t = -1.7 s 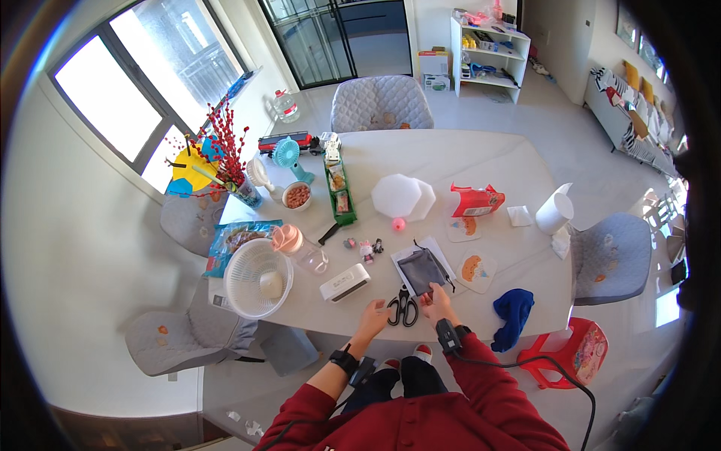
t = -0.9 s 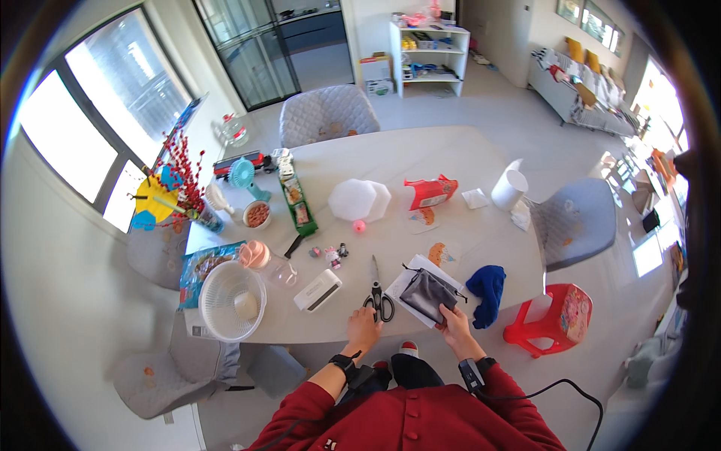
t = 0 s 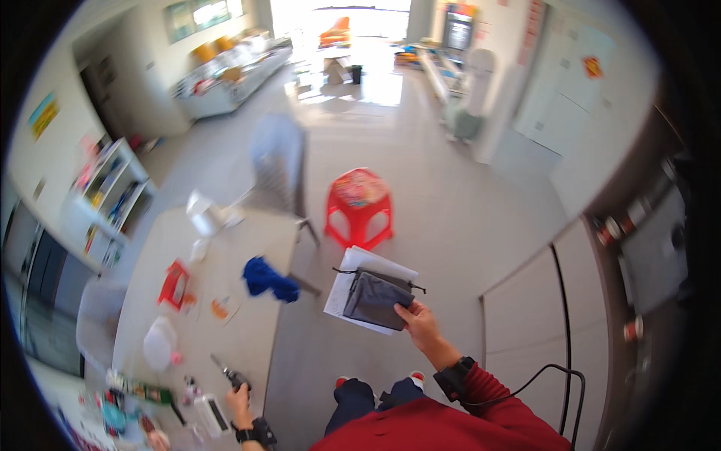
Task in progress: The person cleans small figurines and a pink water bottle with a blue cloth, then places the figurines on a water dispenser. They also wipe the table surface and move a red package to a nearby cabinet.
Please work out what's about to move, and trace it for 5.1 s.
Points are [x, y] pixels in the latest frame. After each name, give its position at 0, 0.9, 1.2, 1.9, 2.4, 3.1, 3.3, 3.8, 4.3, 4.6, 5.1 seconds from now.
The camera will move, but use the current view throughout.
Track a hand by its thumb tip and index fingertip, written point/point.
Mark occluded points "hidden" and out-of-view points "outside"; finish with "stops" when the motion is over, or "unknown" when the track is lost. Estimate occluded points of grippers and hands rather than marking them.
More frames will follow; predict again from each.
gray drawstring pouch with white papers: [374, 297] [601, 441] [612, 435] [616, 409] [612, 425] [612, 426] [612, 426] [612, 426] hidden hidden hidden
black-handled scissors: [232, 377] [532, 381] [547, 394] [546, 379] [552, 383] [603, 407] [616, 417] [617, 419] hidden hidden hidden
left hand: [244, 386]/[246, 391] [518, 384]/[516, 380] [530, 399]/[533, 389] [527, 382]/[532, 375] [534, 384]/[537, 377] [588, 408]/[593, 397] [606, 419]/[610, 407] [600, 423]/[609, 414] [396, 373]/[389, 364] [285, 390]/[278, 386] [252, 420]/[253, 422]
right hand: [397, 305]/[394, 303] [589, 449]/outside [601, 440]/[596, 444] [611, 411]/[609, 410] [604, 431]/[603, 430] [591, 447]/[590, 443] outside [559, 444]/[559, 442] [515, 355]/[512, 354] [406, 337]/[402, 338] [300, 339]/[299, 343]

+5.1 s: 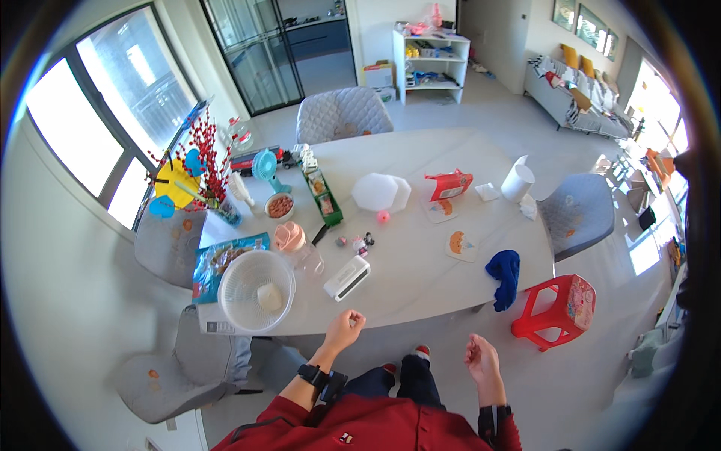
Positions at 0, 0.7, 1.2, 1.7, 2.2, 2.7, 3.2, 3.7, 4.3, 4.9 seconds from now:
small gray and pink figurine: [341, 241] [341, 241] [340, 243] [345, 244] [348, 274] [329, 291] [366, 299] [352, 306] [392, 285] [418, 285]
small black and white figurine: [370, 239] [370, 239] [370, 239] [370, 239] [370, 239] [376, 247] [370, 283] [346, 297] [385, 270] [411, 270]
white and pink rabbit figurine: [360, 246] [360, 246] [360, 246] [360, 246] [360, 246] [360, 246] [360, 246] [359, 247] [411, 259] [427, 267]
left hand: [364, 318]/[359, 318] [330, 306]/[320, 304] [337, 316]/[332, 313] [342, 289]/[333, 277] [355, 283]/[349, 272] [324, 296]/[331, 293] [358, 279]/[377, 286] [354, 297]/[360, 298] [390, 270]/[399, 266] [421, 273]/[428, 275]
right hand: [477, 337]/[472, 337] [426, 272]/[422, 275] [347, 247]/[341, 243] [357, 247]/[346, 247] [369, 266]/[367, 273] [382, 253]/[375, 245] [377, 294]/[368, 275] [357, 257]/[370, 243] [408, 269]/[413, 262] [502, 262]/[520, 246]

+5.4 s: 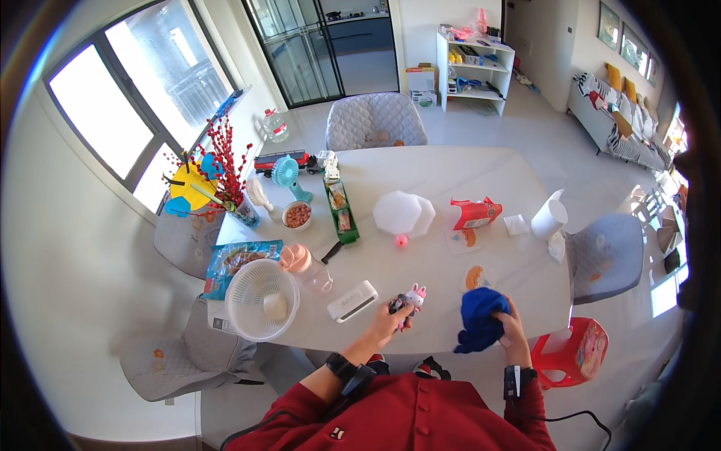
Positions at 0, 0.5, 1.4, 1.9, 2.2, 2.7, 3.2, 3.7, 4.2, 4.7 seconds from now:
small gray and pink figurine: hidden hidden hidden hidden hidden hidden hidden [404, 327] [405, 322] [380, 333]
small black and white figurine: [398, 303] [390, 303] [389, 306] [402, 322] [392, 315] [388, 307] [401, 306] [400, 297] [396, 300] [375, 312]
white and pink rabbit figurine: [413, 299] [407, 293] [409, 294] [417, 307] [415, 307] [414, 308] [412, 309] [422, 293] [418, 298] [398, 310]
blue cloth: [481, 316] [457, 317] [441, 311] [459, 305] [454, 305] [463, 306] [453, 318] [445, 319] [446, 316] [451, 312]
left hand: [412, 306]/[414, 305] [406, 301]/[407, 287] [404, 305]/[404, 285] [397, 319]/[413, 296] [405, 314]/[411, 300] [402, 306]/[410, 309] [399, 307]/[412, 323] [407, 295]/[415, 301] [408, 298]/[414, 295] [389, 314]/[396, 310]
right hand: [493, 314]/[494, 296] [469, 310]/[470, 283] [443, 326]/[436, 298] [455, 317]/[444, 295] [459, 318]/[448, 295] [458, 316]/[451, 292] [447, 322]/[443, 295] [443, 326]/[441, 299] [448, 325]/[440, 302] [453, 316]/[446, 297]

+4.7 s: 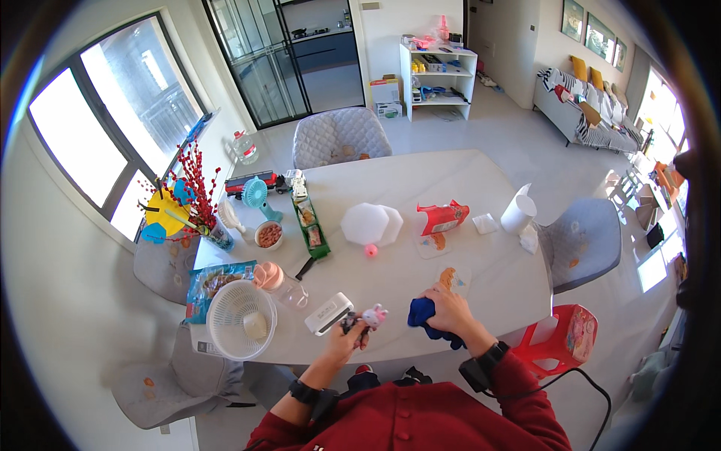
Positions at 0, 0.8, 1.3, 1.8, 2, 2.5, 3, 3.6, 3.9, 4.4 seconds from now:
small gray and pink figurine: [358, 341] [324, 359] [351, 330] [360, 342] [357, 342] [355, 346] hidden hidden hidden hidden
small black and white figurine: [349, 321] [313, 343] [339, 310] [348, 318] [344, 317] [341, 331] [350, 338] [365, 337] [369, 338] [355, 322]
white and pink rabbit figurine: [372, 318] [326, 336] [350, 301] [359, 310] [356, 311] [357, 321] [369, 331] [382, 329] [389, 330] [369, 308]
round pink figurine: [371, 250] [371, 249] [363, 283] [375, 311] [373, 317] [367, 319] [377, 324] [371, 323] [369, 323] [365, 322]
blue cloth: [426, 315] [430, 309] [433, 306] [433, 306] [433, 306] [425, 308] [417, 313] [400, 318] [405, 328] [413, 311]
left hand: [364, 322]/[371, 318] [322, 341]/[334, 339] [344, 307]/[362, 306] [350, 317]/[372, 315] [347, 319]/[368, 316] [356, 330]/[370, 321] [367, 341]/[375, 329] [378, 342]/[382, 322] [384, 343]/[389, 326] [373, 325]/[380, 315]
right hand: [429, 318]/[420, 301] [371, 258]/[384, 249] [390, 301]/[375, 285] [395, 325]/[376, 302] [392, 327]/[373, 306] [417, 326]/[416, 302] [416, 314]/[415, 291] [395, 321]/[393, 298] [399, 326]/[393, 306] [413, 306]/[411, 287]

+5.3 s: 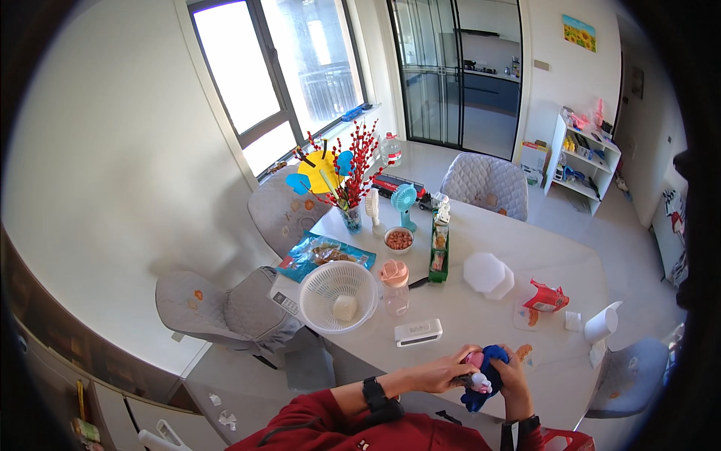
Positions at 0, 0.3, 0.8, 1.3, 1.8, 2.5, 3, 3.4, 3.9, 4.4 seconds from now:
small gray and pink figurine: hidden hidden hidden hidden [444, 363] [496, 416] outside hidden hidden hidden
small black and white figurine: [463, 380] [453, 358] [454, 344] [458, 356] [444, 339] [463, 444] outside hidden hidden hidden
white and pink rabbit figurine: [479, 382] [471, 358] [472, 340] [476, 355] [459, 333] [526, 401] outside hidden hidden hidden
round pink figurine: [473, 360] [477, 366] [472, 360] [471, 354] [469, 348] [515, 424] outside hidden hidden hidden
blue cloth: [488, 373] [488, 373] [476, 380] [476, 383] [493, 369] [528, 372] hidden hidden hidden hidden
left hand: [468, 383]/[481, 373] [463, 366]/[472, 366] [467, 349]/[471, 349] [467, 362]/[476, 356] [452, 340]/[463, 345] [518, 397]/[523, 409] outside unknown
right hand: [490, 361]/[489, 350] [485, 373]/[493, 355] [474, 376]/[481, 358] [474, 375]/[477, 360] [494, 362]/[502, 347] [510, 442]/[531, 436] outside unknown

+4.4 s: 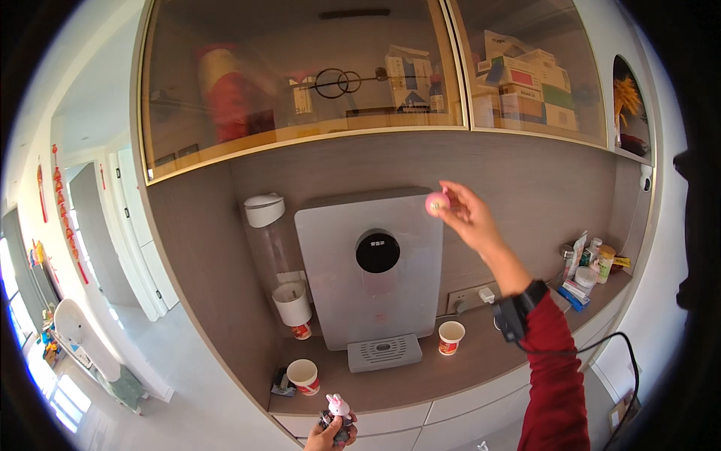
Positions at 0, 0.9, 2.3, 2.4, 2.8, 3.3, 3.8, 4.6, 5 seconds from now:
small gray and pink figurine: [339, 434] hidden [353, 415] [348, 408] [374, 355] [370, 357] [357, 365] [361, 369] [364, 370]
small black and white figurine: [326, 418] [329, 401] [338, 399] [334, 392] [359, 336] [353, 338] [341, 347] [345, 349] [348, 350]
white and pink rabbit figurine: [338, 408] [340, 391] [351, 389] [347, 380] [373, 318] [389, 170] stops
round pink figurine: [437, 204] [416, 180] stops
left hand: [339, 419]/[347, 417] [339, 398]/[348, 399] [351, 396]/[359, 395] [349, 387]/[356, 383] [374, 330]/[381, 339] [369, 332]/[379, 327] [355, 341]/[367, 338] [361, 346]/[370, 344] [363, 347]/[374, 344]
right hand: [438, 211]/[440, 186] [415, 182]/[411, 167] [425, 165]/[429, 156] [437, 167]/[439, 157] [383, 322]/[377, 289] [390, 171]/[386, 152] [390, 172]/[383, 157] [391, 171]/[388, 152] [391, 167]/[387, 152]

